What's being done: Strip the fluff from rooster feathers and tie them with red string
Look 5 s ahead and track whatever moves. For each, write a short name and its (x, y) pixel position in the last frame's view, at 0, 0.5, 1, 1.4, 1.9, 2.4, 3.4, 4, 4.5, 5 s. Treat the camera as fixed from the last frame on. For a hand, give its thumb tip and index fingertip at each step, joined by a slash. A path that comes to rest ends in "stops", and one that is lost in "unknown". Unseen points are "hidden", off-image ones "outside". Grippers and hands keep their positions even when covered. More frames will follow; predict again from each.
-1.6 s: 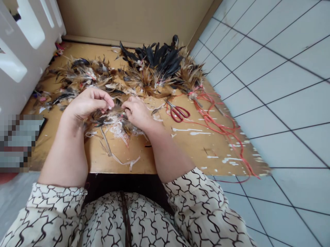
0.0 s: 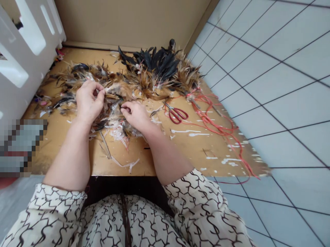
golden-brown feather tuft: (114, 89) (134, 96) (131, 98) (128, 98) (127, 97) (125, 96) (122, 99) (112, 100) (111, 99) (108, 100)
left hand: (103, 92)/(103, 93) (120, 102)/(118, 104) (126, 104)/(122, 103) (125, 105)/(120, 104) (124, 105)/(119, 104) (127, 101)/(118, 100) (122, 98)/(118, 99) (111, 101)/(107, 94) (111, 94)/(109, 94) unknown
right hand: (122, 109)/(119, 110) (126, 94)/(126, 96) (122, 100)/(124, 97) (121, 101)/(125, 104) (122, 103)/(122, 106) (121, 101)/(125, 104) (124, 98)/(126, 104) (111, 102)/(115, 112) (113, 106)/(114, 114) (103, 123)/(109, 129)

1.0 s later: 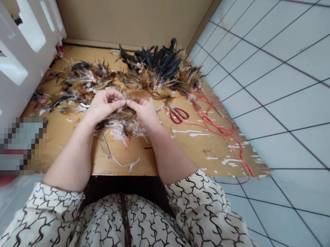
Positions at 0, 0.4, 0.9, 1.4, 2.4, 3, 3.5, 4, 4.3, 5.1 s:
golden-brown feather tuft: (132, 97) (129, 97) (128, 96) (126, 95) (123, 98) (113, 98) (112, 98) (109, 99) (107, 99) (129, 104)
left hand: (127, 103)/(123, 102) (126, 104)/(121, 103) (125, 104)/(120, 103) (128, 100)/(119, 99) (123, 97)/(118, 98) (111, 100)/(108, 93) (112, 93)/(110, 93) unknown
right hand: (123, 99)/(125, 96) (122, 100)/(126, 103) (122, 102)/(123, 105) (122, 100)/(126, 103) (125, 97)/(127, 104) (112, 101)/(116, 111) (114, 105)/(115, 113) (104, 122)/(110, 128) (119, 98)/(123, 110) (124, 96)/(125, 101)

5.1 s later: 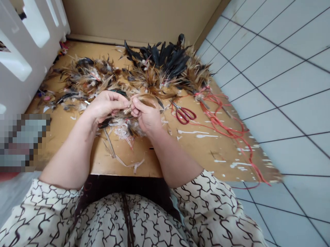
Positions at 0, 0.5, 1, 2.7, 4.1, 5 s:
left hand: (131, 106)/(128, 105) (125, 110)/(126, 109) (126, 109)/(127, 109) (116, 117)/(115, 114) (106, 90)/(107, 91) (107, 87)/(111, 79)

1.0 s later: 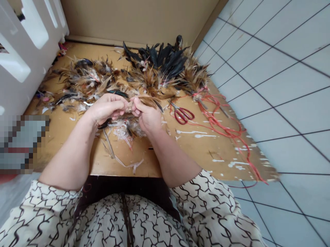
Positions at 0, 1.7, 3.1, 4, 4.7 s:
brown and dark feather bunch: hidden hidden hidden (102, 70) (122, 90)
left hand: (125, 109)/(126, 109) (115, 117)/(114, 115) (105, 91)/(106, 92) (106, 88)/(110, 80) (121, 98)/(128, 100)

